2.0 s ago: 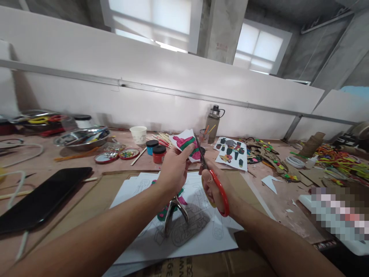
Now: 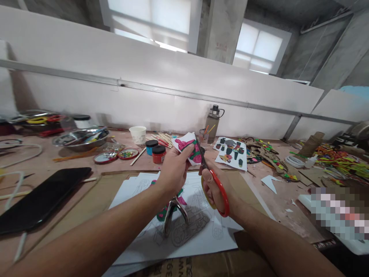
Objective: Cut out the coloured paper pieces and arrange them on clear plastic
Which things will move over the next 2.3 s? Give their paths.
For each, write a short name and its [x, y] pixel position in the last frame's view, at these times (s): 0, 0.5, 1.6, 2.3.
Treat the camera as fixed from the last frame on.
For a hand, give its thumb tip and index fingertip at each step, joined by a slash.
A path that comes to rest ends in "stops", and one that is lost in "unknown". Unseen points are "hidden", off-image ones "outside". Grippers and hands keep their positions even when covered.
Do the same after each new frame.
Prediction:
right hand: [202, 167]/[197, 174] [203, 167]/[199, 175] [201, 169]/[203, 182] unknown

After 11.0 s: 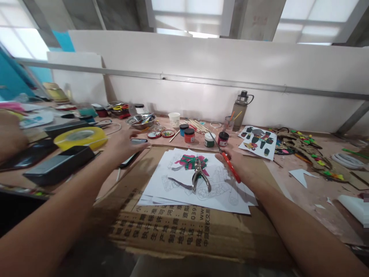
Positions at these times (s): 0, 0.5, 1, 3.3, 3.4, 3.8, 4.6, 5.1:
red-handled scissors: [228, 162] [228, 163] [228, 162] hidden [226, 151] [222, 154] stops
pink and green coloured paper piece: [182, 178] [182, 178] [182, 178] [192, 136] [196, 131] [195, 129] [198, 133] [203, 137]
left hand: [151, 144]/[144, 139] [187, 179]/[188, 182] [146, 147]/[134, 144] [192, 132]/[188, 134] [198, 126]/[194, 128] [196, 124]/[193, 125] [204, 126]/[200, 128] [210, 134]/[207, 135]

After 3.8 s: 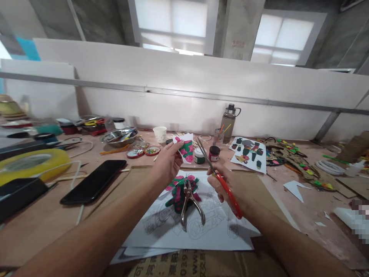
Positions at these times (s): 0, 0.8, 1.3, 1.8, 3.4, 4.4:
pink and green coloured paper piece: [185, 148] [189, 154] [195, 158] [194, 153] [193, 157] [193, 158]
left hand: [186, 143]/[182, 144] [195, 146]/[190, 147] [202, 154]/[198, 154] [203, 156]/[199, 157] [204, 159]/[202, 159] [202, 161]/[200, 160]

